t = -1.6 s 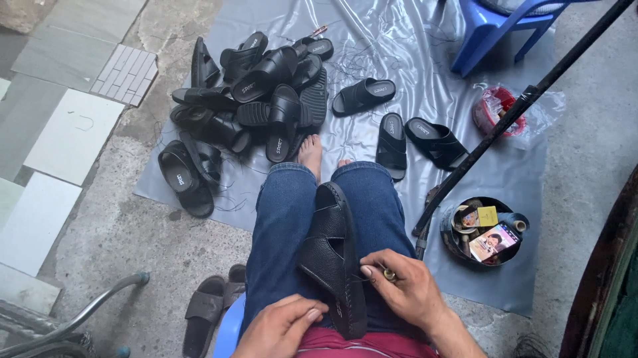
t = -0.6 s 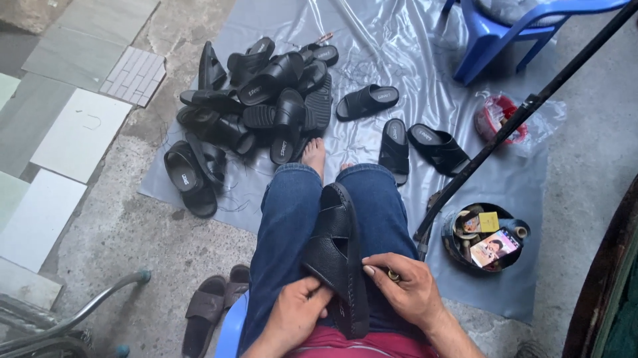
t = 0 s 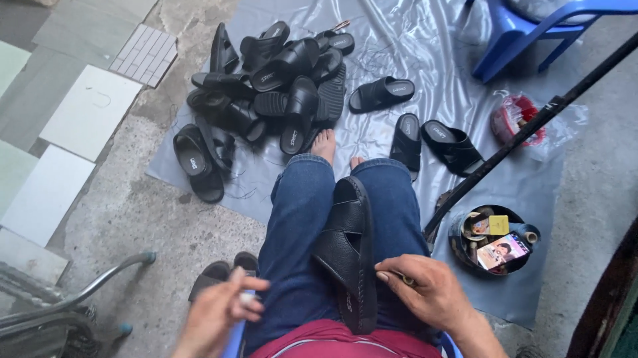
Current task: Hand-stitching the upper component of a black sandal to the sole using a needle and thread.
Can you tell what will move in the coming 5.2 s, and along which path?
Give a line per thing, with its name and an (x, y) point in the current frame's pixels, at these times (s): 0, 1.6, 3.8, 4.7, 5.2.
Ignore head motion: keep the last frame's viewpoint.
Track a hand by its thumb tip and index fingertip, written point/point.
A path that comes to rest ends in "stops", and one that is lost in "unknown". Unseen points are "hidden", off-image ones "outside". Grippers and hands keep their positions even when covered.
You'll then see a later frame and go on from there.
black cross-strap sandal: (348, 255) (343, 248) (349, 235) (344, 247) (344, 250)
brass-handled stitching awl: (404, 278) (364, 262) hidden hidden hidden
left hand: (252, 285)/(269, 292) (351, 278)/(352, 277) (324, 295)/(328, 282) (347, 290)/(330, 291) (340, 289)/(327, 292)
right hand: (380, 277)/(376, 270) (383, 271)/(358, 259) (380, 272)/(372, 267) (369, 275)/(364, 273) (362, 274)/(363, 269)

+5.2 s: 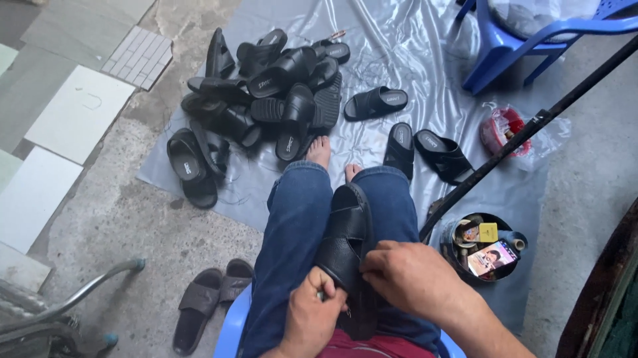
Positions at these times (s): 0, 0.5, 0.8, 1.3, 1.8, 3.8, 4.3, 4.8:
brass-handled stitching awl: hidden hidden hidden hidden (384, 270) (392, 272) (389, 275) (397, 295)
left hand: (343, 293)/(331, 296) (327, 287)/(312, 296) (334, 286)/(320, 295) (331, 292)/(327, 284) (369, 279)/(374, 272) (304, 303)/(309, 300) (337, 292)/(344, 303) (234, 295)/(227, 289)
right hand: (367, 278)/(367, 273) (366, 277)/(366, 272) (366, 276)/(366, 274) (410, 282)/(378, 262) (414, 293)/(386, 259) (371, 276)/(373, 272) (368, 273)/(368, 271) (375, 305)/(376, 302)

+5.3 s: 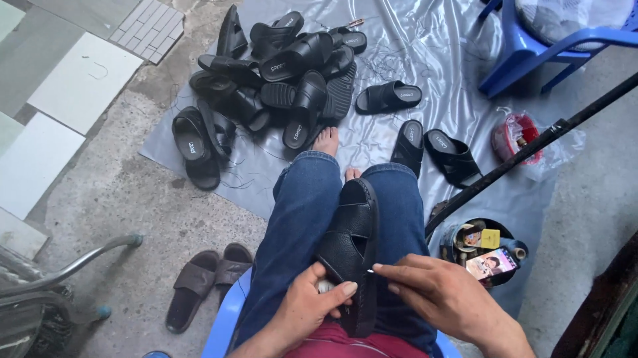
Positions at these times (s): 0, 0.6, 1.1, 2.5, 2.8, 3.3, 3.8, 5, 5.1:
black cross-strap sandal: (350, 253) (350, 248) (350, 248) (374, 226) (402, 234) (402, 233) (355, 261) (352, 255) (351, 253)
left hand: (353, 286)/(350, 275) (353, 279)/(354, 285) (356, 286)/(355, 291) (378, 307)/(381, 276) (417, 329)/(420, 298) (396, 326)/(402, 313) (313, 311)/(319, 309) (342, 285)/(327, 297) (340, 286)/(329, 289)
right hand: (394, 286)/(372, 266) (397, 277)/(367, 260) (392, 280)/(369, 261) (410, 260)/(408, 251) (434, 260)/(430, 258) (435, 269)/(431, 261) (390, 286)/(381, 275) (381, 275)/(370, 263) (413, 279)/(383, 255)

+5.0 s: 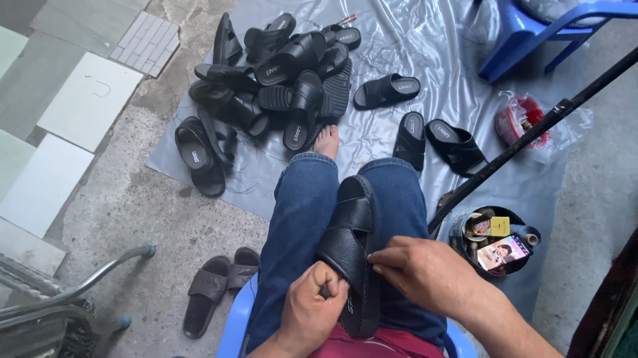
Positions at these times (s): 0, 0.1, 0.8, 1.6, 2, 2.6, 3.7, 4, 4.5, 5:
black cross-strap sandal: (350, 253) (350, 251) (364, 243) (363, 253) (361, 258) (356, 259) (353, 254) (351, 256) (351, 252) (352, 236)
brass-handled stitching awl: hidden hidden (427, 292) hidden hidden (413, 262) (417, 243) (375, 264) (371, 262) hidden
left hand: (343, 283)/(328, 295) (341, 284)/(330, 288) (370, 274)/(372, 271) (364, 299)/(365, 295) (347, 304)/(344, 293) (293, 314)/(320, 296) (219, 286)/(214, 273) (340, 296)/(332, 273) (357, 280)/(358, 278) (365, 286)/(357, 294)
right hand: (380, 271)/(369, 260) (411, 274)/(381, 252) (401, 303)/(388, 239) (519, 243)/(493, 232) (458, 253)/(456, 221) (389, 258)/(387, 259) (428, 268)/(409, 240) (394, 275)/(370, 259) (391, 272)/(368, 258) (392, 278)/(370, 263)

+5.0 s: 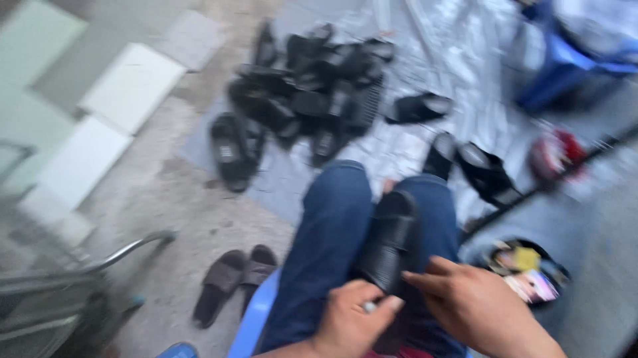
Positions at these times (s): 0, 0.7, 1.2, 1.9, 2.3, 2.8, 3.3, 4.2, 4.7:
black cross-strap sandal: (387, 249) (387, 264) (386, 267) (386, 266) (400, 250) (400, 259) (394, 257) (389, 272) (387, 269)
brass-handled stitching awl: hidden hidden hidden hidden hidden hidden outside (439, 285) (444, 290)
left hand: (396, 300)/(387, 307) (334, 308)/(339, 306) (359, 293)/(363, 285) (369, 297)/(360, 292) (423, 300)/(417, 266) (407, 297)/(407, 293) (402, 308)/(404, 302) (356, 329)/(369, 308) (369, 303)/(384, 293)
right hand: (425, 296)/(402, 278) (410, 295)/(403, 282) (414, 286)/(405, 278) (450, 292)/(416, 269) (465, 297)/(430, 269) (424, 284)/(446, 292) outside (416, 280)/(413, 276) (417, 281)/(414, 278)

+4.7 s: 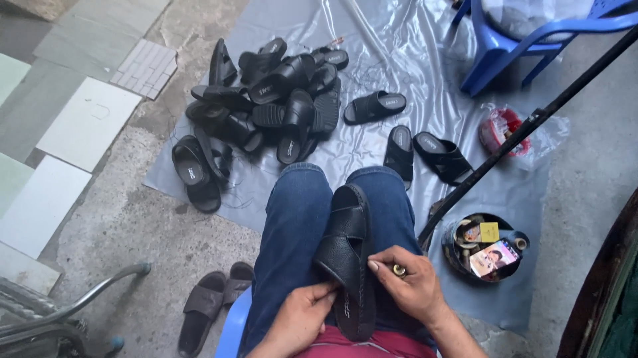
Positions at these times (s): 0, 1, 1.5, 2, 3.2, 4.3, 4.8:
black cross-strap sandal: (346, 259) (344, 251) (343, 251) (344, 252) (344, 251) (383, 242) (357, 261)
brass-handled stitching awl: (397, 268) (372, 259) (365, 259) (366, 260) hidden hidden hidden
left hand: (334, 294)/(348, 282) (324, 295)/(325, 274) (349, 307)/(337, 266) (352, 285)/(351, 284) (361, 287)/(352, 302) (367, 301)/(349, 237) (320, 314)/(325, 301)
right hand: (372, 264)/(370, 262) (392, 270)/(367, 259) (387, 268)/(361, 258) (388, 269)/(361, 257) (371, 269)/(362, 257) (417, 263)/(414, 256) (391, 278)/(379, 269)

